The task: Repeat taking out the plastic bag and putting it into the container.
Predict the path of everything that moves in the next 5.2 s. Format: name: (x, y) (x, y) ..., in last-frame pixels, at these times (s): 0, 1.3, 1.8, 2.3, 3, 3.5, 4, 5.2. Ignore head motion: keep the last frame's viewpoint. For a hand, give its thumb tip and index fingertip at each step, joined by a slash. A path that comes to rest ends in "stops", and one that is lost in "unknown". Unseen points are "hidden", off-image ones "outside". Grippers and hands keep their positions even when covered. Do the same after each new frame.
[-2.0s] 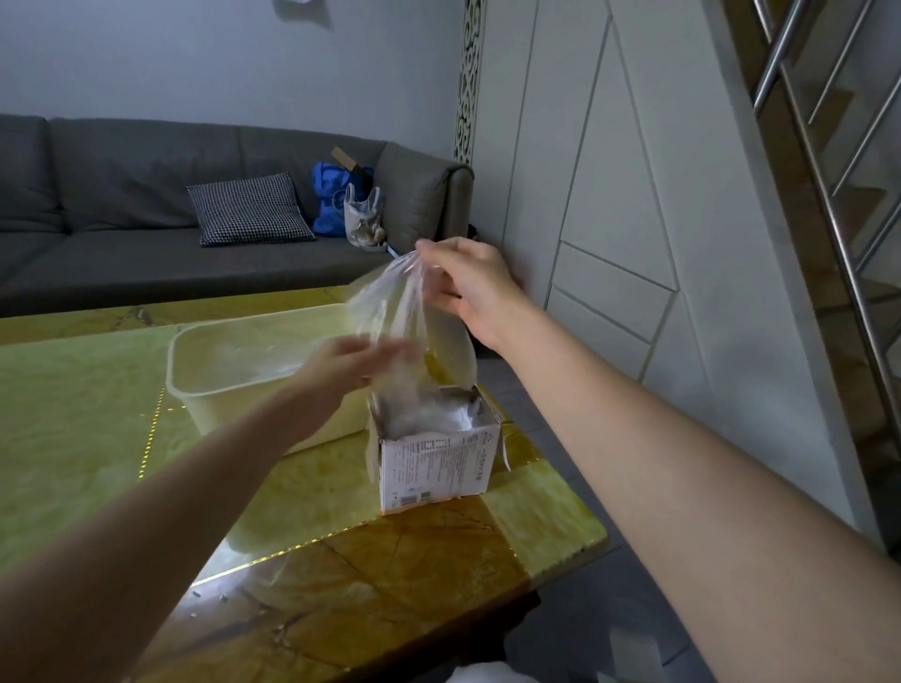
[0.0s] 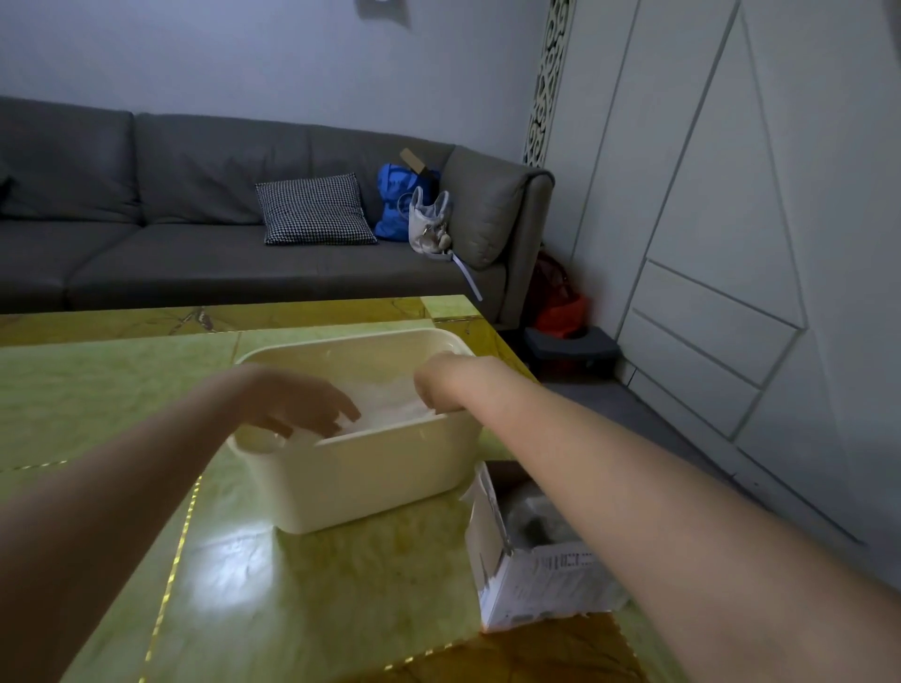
thin clear plastic bag: hidden (616, 536) (644, 474) (505, 357) (401, 365) (393, 396) (369, 409) (374, 426)
left hand: (341, 425)/(357, 416) (544, 503)/(533, 471) (549, 523)/(542, 505) (414, 360)/(419, 365) (209, 253)/(217, 251) (363, 421)/(368, 400) (352, 430)/(346, 416) (542, 496)/(535, 462)
right hand: (438, 392)/(432, 388) (542, 505)/(557, 477) (555, 349)/(555, 329) (588, 285)/(591, 259) (522, 319)/(525, 301) (424, 360)/(422, 352) (421, 414)/(413, 407) (547, 536)/(555, 493)

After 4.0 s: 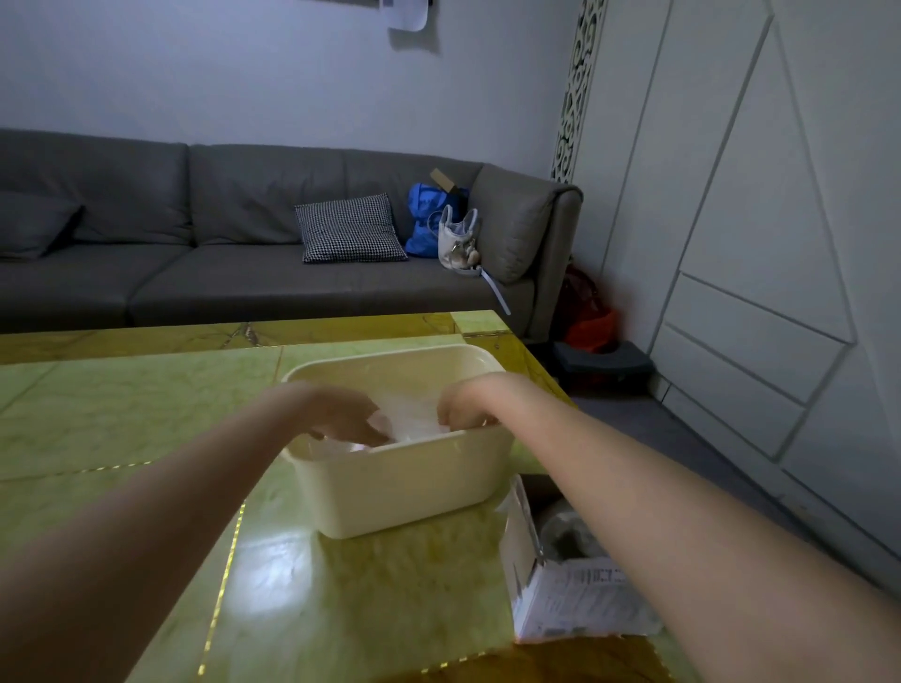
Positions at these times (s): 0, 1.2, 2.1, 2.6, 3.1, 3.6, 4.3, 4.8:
thin clear plastic bag: (405, 421) (414, 438) (414, 438) hidden hidden hidden hidden hidden
thin clear plastic bag: hidden hidden (707, 501) (640, 419) (598, 442) (657, 502) (512, 365) (434, 396)
left hand: (389, 441)/(383, 428) (574, 510)/(567, 476) (587, 550)/(569, 513) (569, 366)/(570, 366) (511, 371)/(517, 362) (552, 358)/(552, 370) (380, 327)/(386, 341) (411, 435)/(427, 430)
right hand: (454, 427)/(446, 420) (579, 549)/(586, 507) (590, 352)/(612, 328) (621, 364)/(614, 318) (606, 379)/(599, 397) (572, 373)/(524, 389) (589, 326)/(597, 289) (474, 372)/(456, 360)

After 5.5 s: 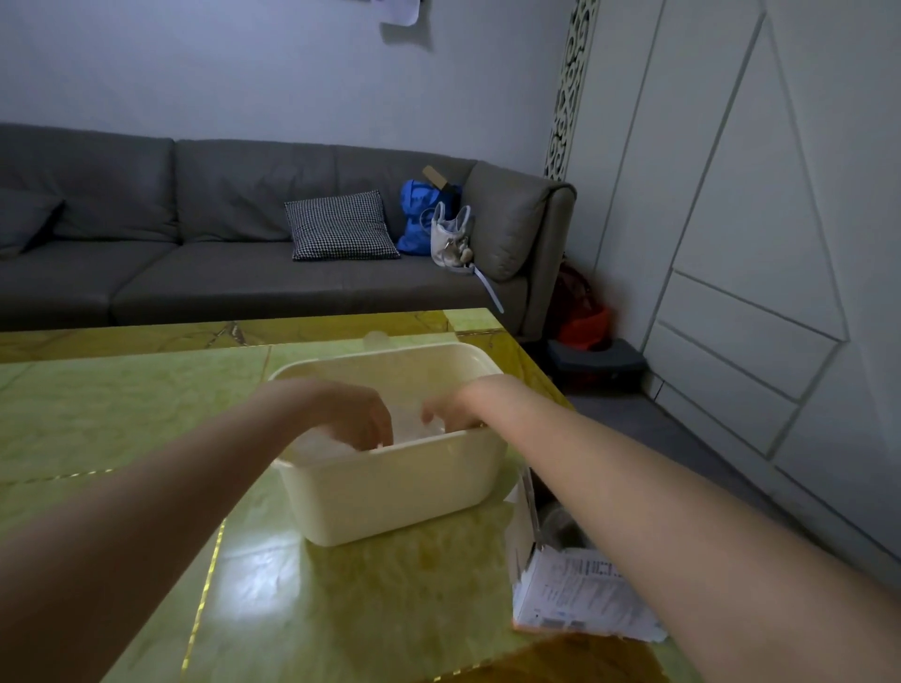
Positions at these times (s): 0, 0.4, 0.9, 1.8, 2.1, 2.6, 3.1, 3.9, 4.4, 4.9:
thin clear plastic bag: hidden hidden hidden hidden hidden (687, 588) (720, 469) (550, 515) (421, 315) (420, 407)
left hand: (380, 439)/(384, 439) (354, 448)/(390, 414) (413, 413)/(420, 379) (567, 498)/(559, 489) (575, 525)/(569, 512) (596, 549)/(582, 487) (623, 471)/(602, 460) (538, 311)/(547, 332) (346, 281)/(332, 290) (384, 442)/(398, 427)
right hand: (451, 425)/(432, 414) (446, 431)/(427, 427) (466, 426)/(453, 394) (608, 526)/(614, 513) (602, 547)/(598, 502) (583, 525)/(595, 525) (615, 326)/(644, 327) (569, 410)/(530, 391) (520, 308)/(537, 288) (467, 380)/(458, 342)

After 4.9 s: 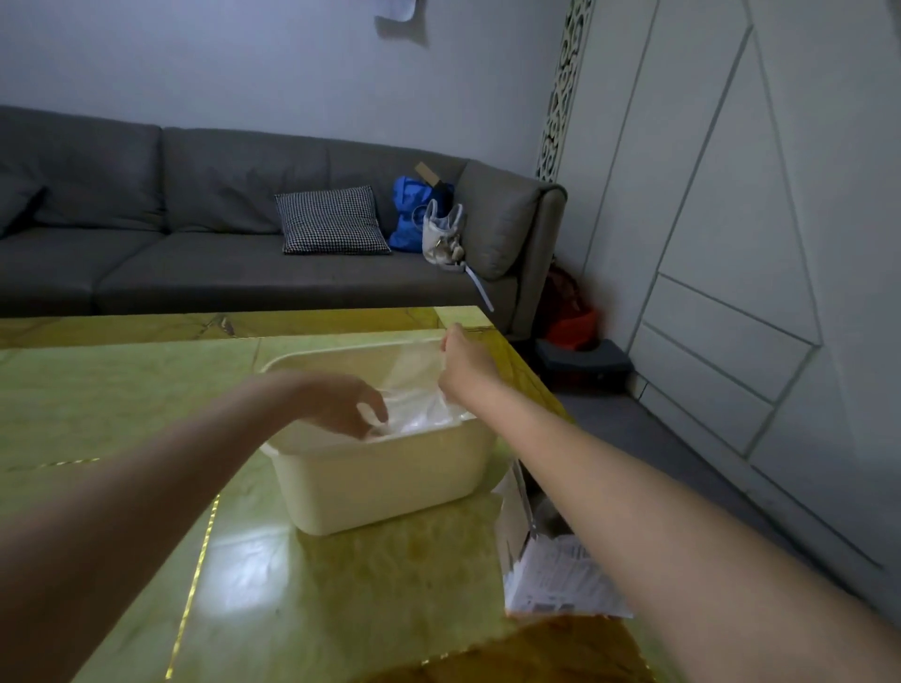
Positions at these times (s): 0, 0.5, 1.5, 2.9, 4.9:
thin clear plastic bag: (412, 399) (396, 418) (399, 432) (399, 432) hidden
thin clear plastic bag: hidden hidden hidden (766, 465) (388, 414)
left hand: (376, 433)/(389, 420) (350, 432)/(371, 416) (571, 509)/(569, 486) (592, 475)/(582, 438) (349, 437)/(354, 427)
right hand: (458, 375)/(449, 337) (434, 429)/(429, 414) (606, 496)/(598, 500) (584, 278)/(606, 268) (432, 425)/(426, 421)

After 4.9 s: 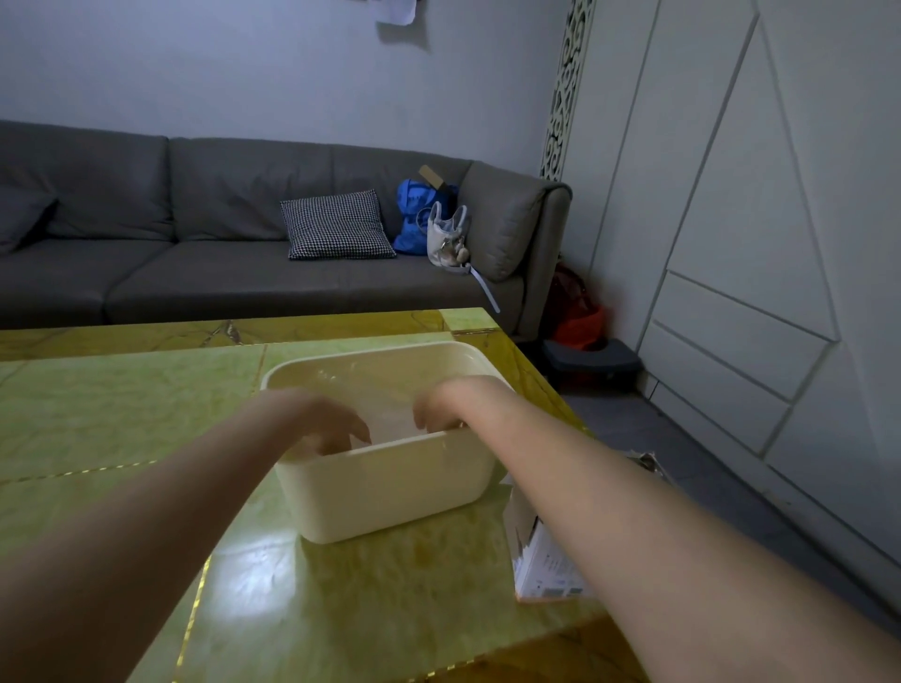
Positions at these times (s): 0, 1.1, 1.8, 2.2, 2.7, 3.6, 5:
thin clear plastic bag: (390, 421) (418, 446) (418, 446) (418, 446) hidden hidden hidden
thin clear plastic bag: hidden hidden (696, 541) (663, 430) (645, 425) (379, 393) (386, 413)
left hand: (353, 444)/(359, 433) (579, 489)/(575, 454) (583, 518)/(574, 448) (579, 418)/(571, 433) (527, 363)/(530, 363) (361, 289)/(354, 278) (539, 428)/(549, 428)
right hand: (437, 430)/(431, 426) (581, 488)/(575, 455) (578, 473)/(591, 474) (623, 315)/(641, 309) (588, 392)/(573, 364) (439, 380)/(438, 374) (587, 467)/(599, 465)

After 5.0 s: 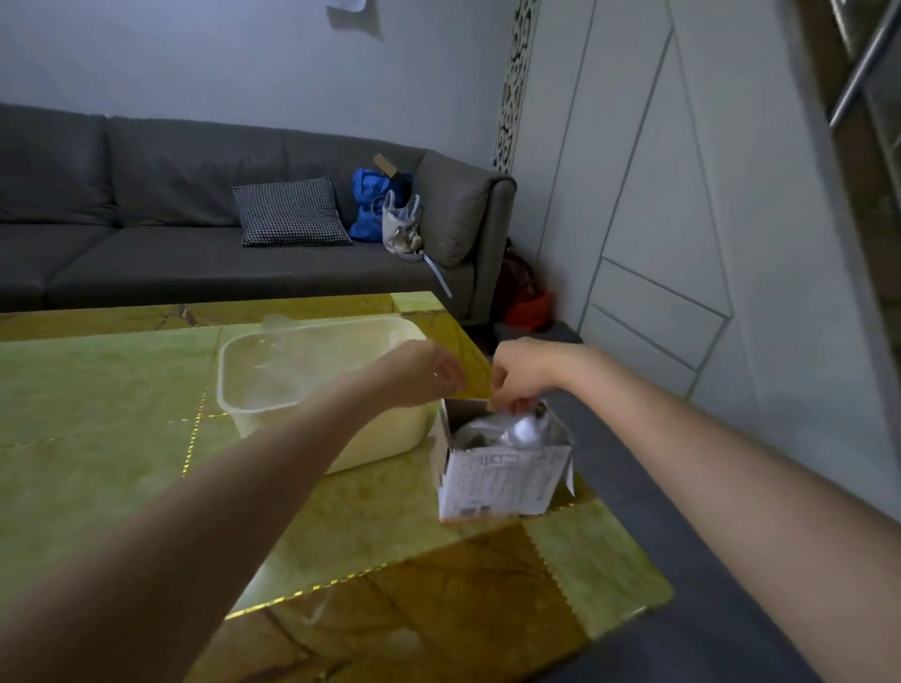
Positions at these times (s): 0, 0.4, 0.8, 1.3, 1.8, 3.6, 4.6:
thin clear plastic bag: hidden hidden hidden (500, 431) (467, 347) (345, 382) (334, 376)
left hand: (452, 379)/(462, 381) (476, 421)/(481, 409) (479, 417)/(480, 404) (489, 443)/(480, 416) (470, 368)/(467, 376) (312, 397)/(315, 396) (481, 435)/(479, 407)
right hand: (490, 408)/(501, 408) (500, 420)/(493, 421) (481, 426)/(502, 421) (484, 428)/(485, 418) (491, 262)/(494, 262) (384, 392)/(389, 389) (493, 418)/(491, 420)

